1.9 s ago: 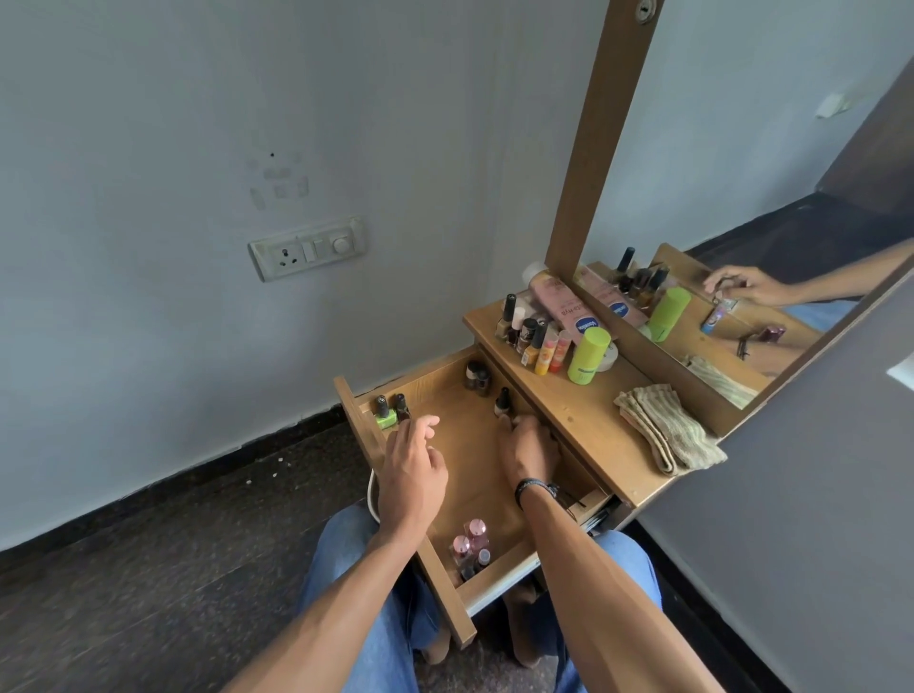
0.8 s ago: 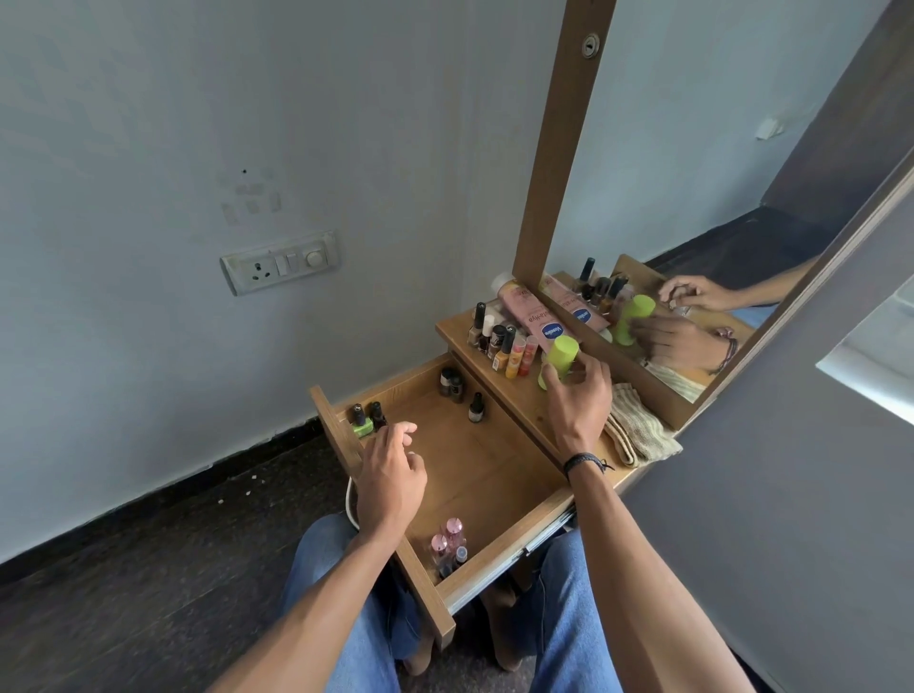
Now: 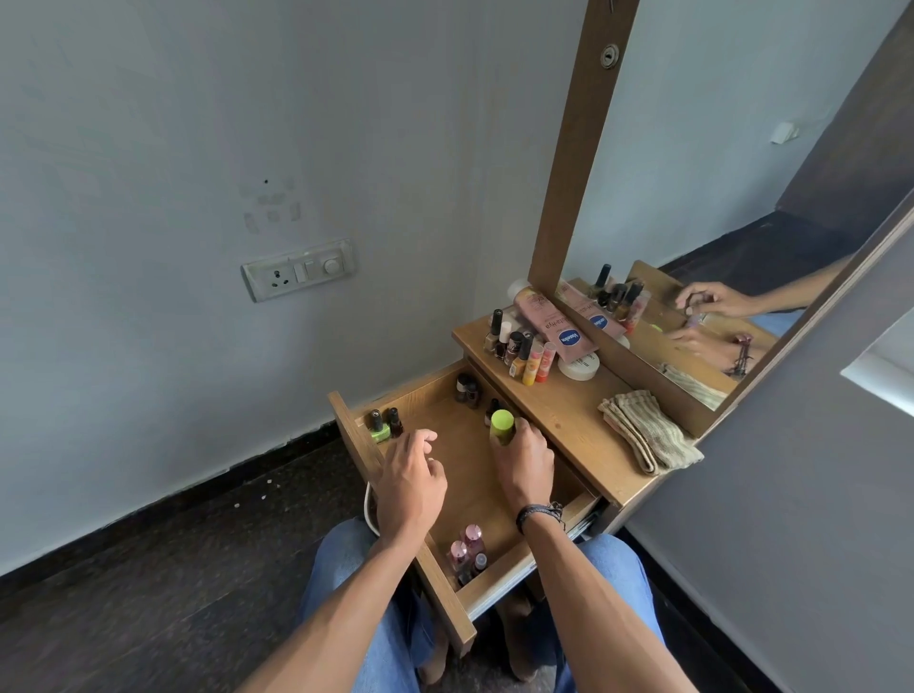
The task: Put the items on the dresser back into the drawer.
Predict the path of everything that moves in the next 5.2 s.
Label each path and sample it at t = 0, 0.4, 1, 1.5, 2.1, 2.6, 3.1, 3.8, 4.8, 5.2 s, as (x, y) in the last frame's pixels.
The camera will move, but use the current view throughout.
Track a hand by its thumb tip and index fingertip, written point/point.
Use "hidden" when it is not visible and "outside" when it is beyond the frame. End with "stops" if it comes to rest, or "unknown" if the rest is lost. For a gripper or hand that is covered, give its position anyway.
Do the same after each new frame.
yellow-orange lip balm tube: (533, 361) (533, 361) (533, 361) (533, 361) (540, 365) (555, 360) (556, 362) (515, 396) (483, 470) (483, 470)
pink-red lip balm tube: (546, 361) (546, 361) (546, 361) (546, 361) (550, 377) (576, 376) (577, 376) (540, 413) (505, 486) (504, 488)
yellow nail polish with black cap: (520, 357) (520, 357) (520, 357) (520, 357) (526, 355) (523, 355) (525, 363) (430, 450) (394, 425) (398, 432)
left hand: (428, 465)/(435, 441) (429, 465)/(435, 441) (428, 466)/(435, 443) (478, 425)/(482, 400) (508, 381)/(510, 354) (520, 373)/(513, 356) (532, 376)/(516, 367) (436, 467)/(419, 477) (393, 435)/(383, 422) (387, 441)/(385, 440)
right hand: (494, 429)/(510, 432) (500, 439)/(513, 445) (535, 395)/(535, 398) (532, 376)/(552, 348) (522, 372)/(536, 366) (552, 361)/(558, 363) (554, 358)/(560, 361) (511, 404)/(520, 406) (480, 488)/(494, 487) (479, 488)/(493, 488)

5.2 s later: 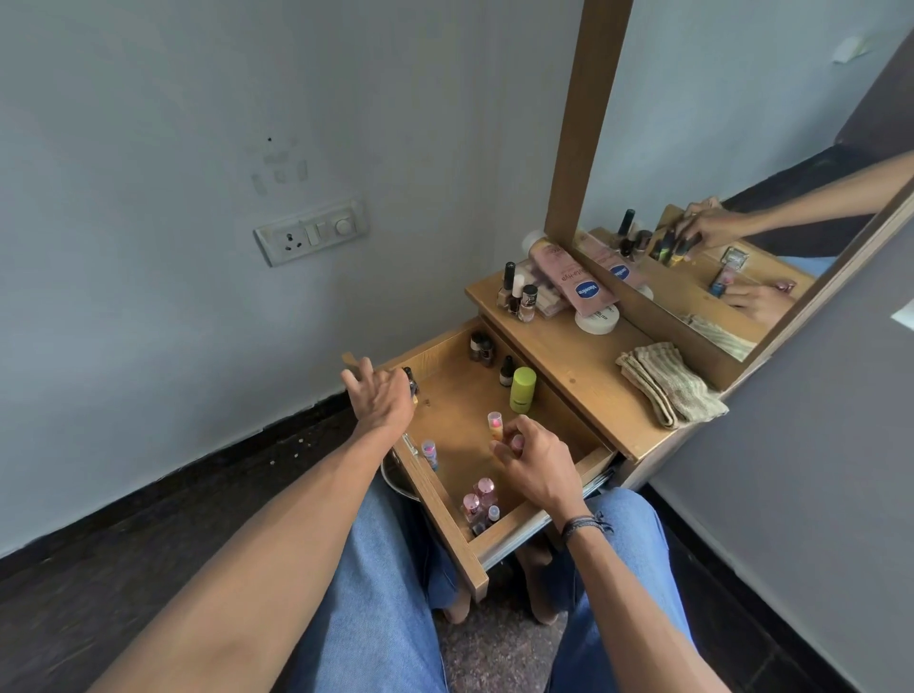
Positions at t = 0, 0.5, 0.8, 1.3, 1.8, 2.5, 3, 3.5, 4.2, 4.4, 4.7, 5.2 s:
yellow-orange lip balm tube: (496, 426) (494, 426) (493, 427) (494, 428) (493, 427) (477, 416) (459, 407) (458, 409) (422, 418) (422, 429) (421, 439) (423, 441)
pink-red lip balm tube: (517, 443) (515, 443) (516, 443) (515, 443) (515, 441) (491, 417) (471, 420) (476, 434) (448, 452) (445, 457) (443, 460) (438, 460)
yellow nail polish with black cap: (411, 390) (412, 388) (410, 388) hidden hidden (391, 387) stops
left hand: (401, 399)/(399, 398) (404, 399)/(400, 400) (405, 395)/(393, 397) (392, 395)/(384, 392) (399, 395)/(385, 376) (476, 398)/(469, 379) (462, 407)/(464, 396) (458, 406)/(461, 400) (416, 415)/(429, 411) (422, 430)/(429, 422) (417, 435)/(431, 430) (415, 424)/(436, 431)
right hand: (492, 443)/(506, 443) (490, 444)/(508, 441) (490, 445)/(507, 444) (491, 445)/(506, 444) (492, 445)/(503, 443) (473, 420)/(478, 414) (481, 432)/(477, 408) (485, 435)/(477, 428) (451, 469)/(450, 454) (451, 472)/(448, 456) stops

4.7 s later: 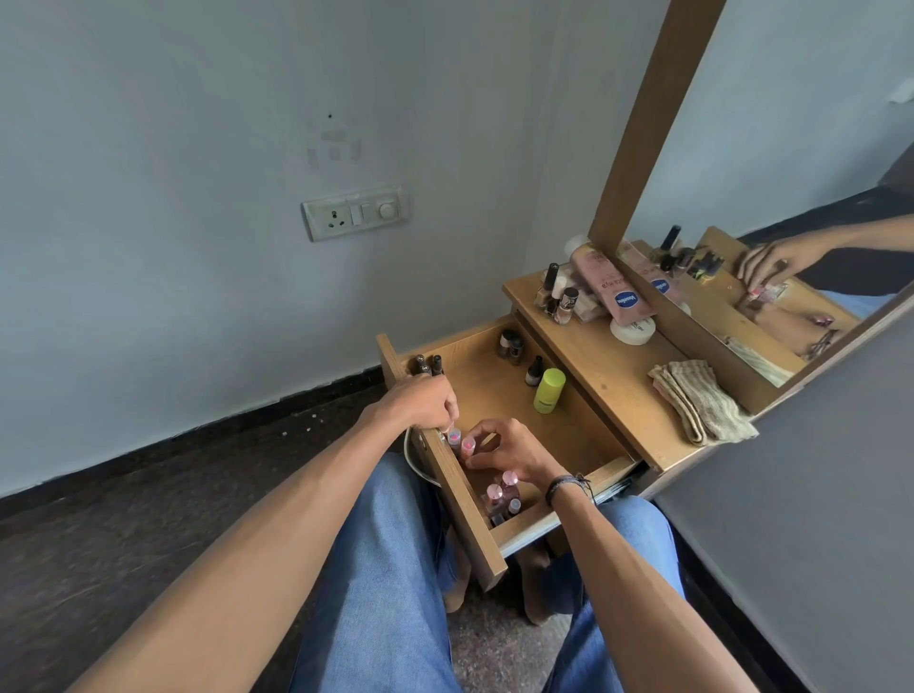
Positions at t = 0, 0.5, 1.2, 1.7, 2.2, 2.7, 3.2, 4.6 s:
nail polish with tall dark cap: (547, 286) (547, 286) (547, 286) (547, 286) (547, 286) (550, 282) (551, 282) (481, 395)
dark nail polish with white cap: (557, 294) (557, 294) (557, 294) (557, 294) (557, 294) (557, 294) (559, 291) (489, 404)
small labelled bottle with black cap: (566, 306) (566, 306) (566, 306) (566, 306) (566, 306) (569, 302) (571, 303) (518, 387)
left hand: (444, 421)/(458, 418) (443, 410)/(461, 421) (433, 413)/(461, 427) (444, 407)/(469, 405) (504, 326)/(507, 307) (546, 305)/(550, 262) (556, 308)/(566, 278) (477, 402)/(486, 393)
right hand: (471, 463)/(469, 448) (471, 464)/(467, 450) (474, 469)/(463, 447) (499, 447)/(489, 432) (567, 321)/(582, 306) (558, 307)/(572, 301) (560, 307)/(572, 302) (508, 392)/(519, 383)

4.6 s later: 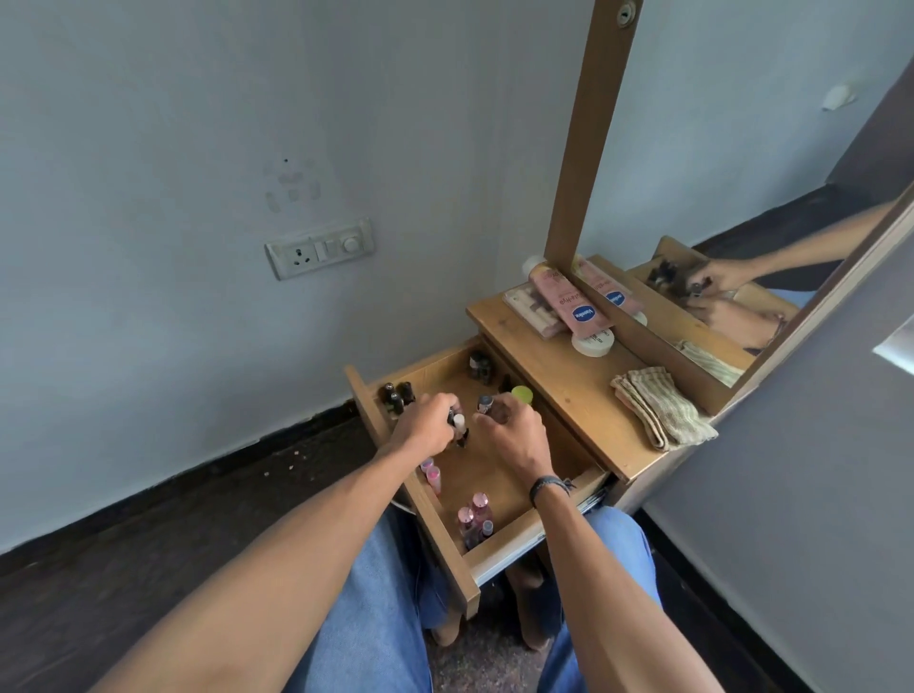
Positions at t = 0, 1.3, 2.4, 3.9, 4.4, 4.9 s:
nail polish with tall dark cap: (451, 419) (450, 441) stops
small labelled bottle with black cap: (486, 407) (475, 391) (479, 373) (471, 365) stops
left hand: (447, 426)/(456, 416) (483, 401)/(486, 379) (489, 382)/(480, 371) (469, 380)/(476, 381) (459, 422)/(457, 414) (443, 436)/(446, 426)
right hand: (476, 413)/(487, 404) (481, 418)/(482, 406) (480, 424)/(476, 423) (480, 426)/(475, 423) (472, 440)/(464, 435) (465, 448)/(466, 438)

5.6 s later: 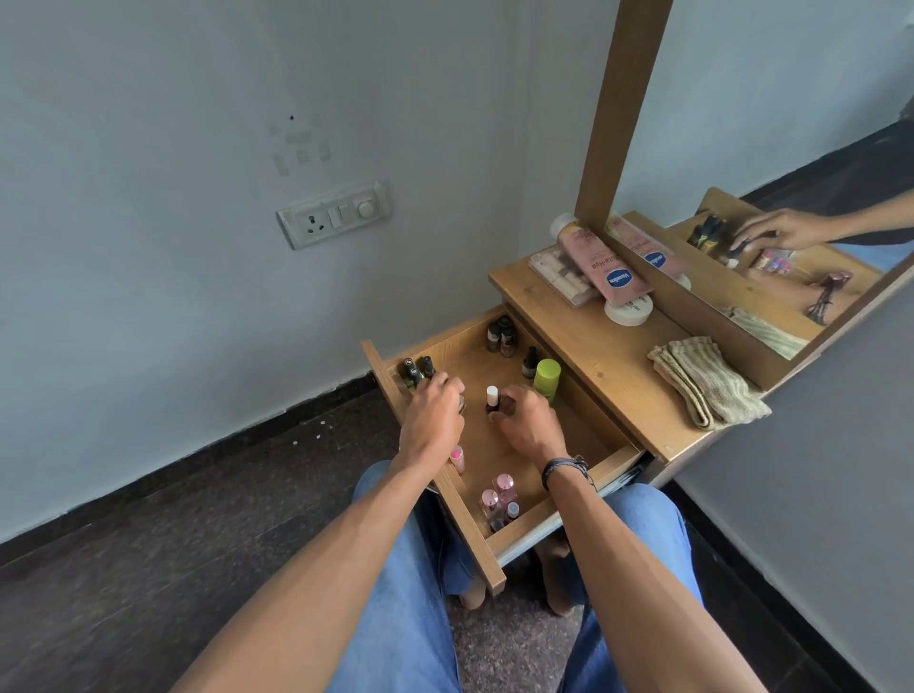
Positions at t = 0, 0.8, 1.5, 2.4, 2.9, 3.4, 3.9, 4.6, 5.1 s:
nail polish with tall dark cap: (460, 403) (432, 394) (425, 387) stops
dark nail polish with white cap: (493, 400) (489, 403) (457, 395) (434, 377) stops
left hand: (449, 411)/(459, 390) (415, 396)/(425, 389) (417, 401)/(415, 367) (406, 386)/(392, 352) (406, 384)/(394, 351) (406, 384)/(394, 351) (410, 385)/(397, 350) (454, 386)/(460, 345) (424, 417)/(436, 371)
right hand: (495, 415)/(496, 401) (493, 418)/(495, 409) (463, 410)/(458, 397) (446, 396)/(440, 379) (438, 410)/(442, 377) (436, 409)/(441, 378) (498, 417)/(484, 398) (618, 314)/(628, 294) (627, 294)/(627, 293)

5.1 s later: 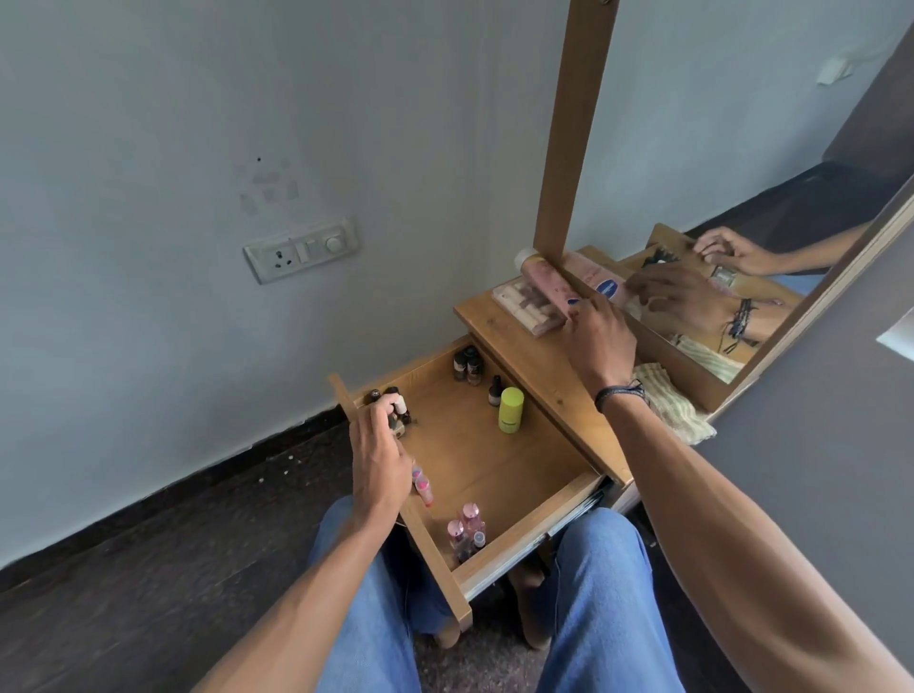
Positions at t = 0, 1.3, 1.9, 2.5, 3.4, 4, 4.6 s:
pink Vaseline lotion tube: (553, 286) (462, 435) (452, 420) (448, 442) (449, 454) stops
left hand: (390, 449)/(401, 402) (462, 432)/(447, 434) (450, 423)/(439, 427) (430, 435)/(440, 426) (402, 435)/(395, 395) stops
right hand: (582, 324)/(582, 323) (456, 371)/(439, 380) (458, 452)/(470, 422) (459, 468)/(461, 446) (449, 492)/(468, 451) (456, 463)/(469, 441) (450, 490)/(465, 449)

